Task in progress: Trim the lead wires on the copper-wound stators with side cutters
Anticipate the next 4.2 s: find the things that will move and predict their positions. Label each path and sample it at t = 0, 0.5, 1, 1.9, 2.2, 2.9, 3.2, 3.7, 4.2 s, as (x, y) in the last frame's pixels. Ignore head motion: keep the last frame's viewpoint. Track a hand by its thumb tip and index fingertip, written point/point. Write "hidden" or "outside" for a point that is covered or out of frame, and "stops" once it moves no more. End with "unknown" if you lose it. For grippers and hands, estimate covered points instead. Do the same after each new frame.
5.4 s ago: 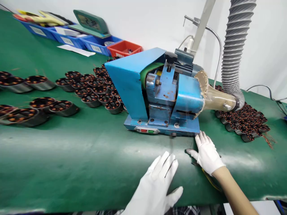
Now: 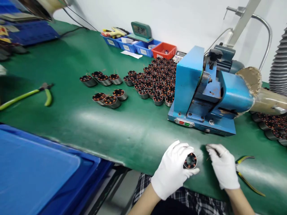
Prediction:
copper-wound stator: (190, 161) (197, 164) (199, 162) (188, 158) (188, 163) (190, 170) (191, 169) (188, 170) (187, 163)
left hand: (198, 170)/(194, 153) (215, 207)/(199, 141) (202, 165)/(202, 164) (195, 170)/(194, 154) (200, 178)/(201, 162) (197, 179)/(205, 159) (207, 193)/(205, 160) (203, 186)/(209, 167) (193, 169)/(195, 159)
right hand: (210, 150)/(208, 150) (200, 169)/(195, 152) (201, 161)/(201, 171) (207, 162)/(197, 157) (206, 166)/(201, 171) (213, 171)/(206, 174) (219, 182)/(208, 176) (214, 166)/(210, 176) (196, 158)/(194, 167)

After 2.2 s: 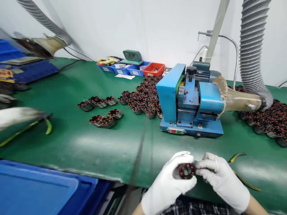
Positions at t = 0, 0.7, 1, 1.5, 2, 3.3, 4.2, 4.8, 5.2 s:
yellow-handled side cutters: (237, 166) (237, 166) (237, 166) (237, 166) (237, 166) hidden (228, 192) (236, 168) outside
copper-wound stator: (187, 171) (188, 177) (187, 177) (184, 178) (184, 171) hidden hidden (186, 162) (187, 162)
left hand: (193, 181)/(192, 165) (189, 182)/(192, 160) (197, 193)/(193, 162) (193, 187)/(193, 166) (188, 175)/(189, 164) (213, 175)/(217, 179) (213, 175)/(216, 180) (191, 167)/(187, 149) (191, 166)/(188, 148)
right hand: (197, 169)/(194, 175) (201, 171)/(195, 175) (203, 179)/(194, 175) (201, 166)/(198, 176) (190, 163)/(189, 172) unknown

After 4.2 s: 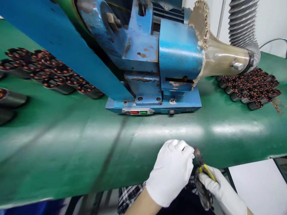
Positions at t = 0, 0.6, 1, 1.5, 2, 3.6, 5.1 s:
yellow-handled side cutters: (203, 168) (213, 145) (274, 118) (224, 135) (241, 151) (241, 151) (212, 168)
copper-wound stator: hidden (156, 149) (159, 148) (170, 153) (179, 184) (183, 202) (177, 203)
left hand: (188, 156)/(191, 159) (163, 154)/(158, 133) (165, 151)/(160, 132) (184, 163)/(179, 139) outside/(193, 153) (193, 190)/(183, 189) outside/(188, 175)
right hand: (200, 174)/(194, 168) (218, 139)/(210, 134) (267, 118)/(264, 114) (214, 140)/(215, 128) (182, 177)/(185, 184) (188, 180)/(193, 183) (207, 179)/(189, 164)

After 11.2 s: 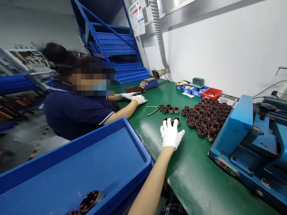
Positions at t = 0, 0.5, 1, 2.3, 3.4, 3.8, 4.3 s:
copper-wound stator: hidden hidden (213, 186) outside (245, 213) (242, 214) (239, 214)
copper-wound stator: (177, 121) (177, 127) (187, 144) stops
left hand: (183, 131)/(177, 122) (179, 129)/(176, 127) (212, 193)/(210, 188) outside/(245, 203) outside outside outside/(240, 205)

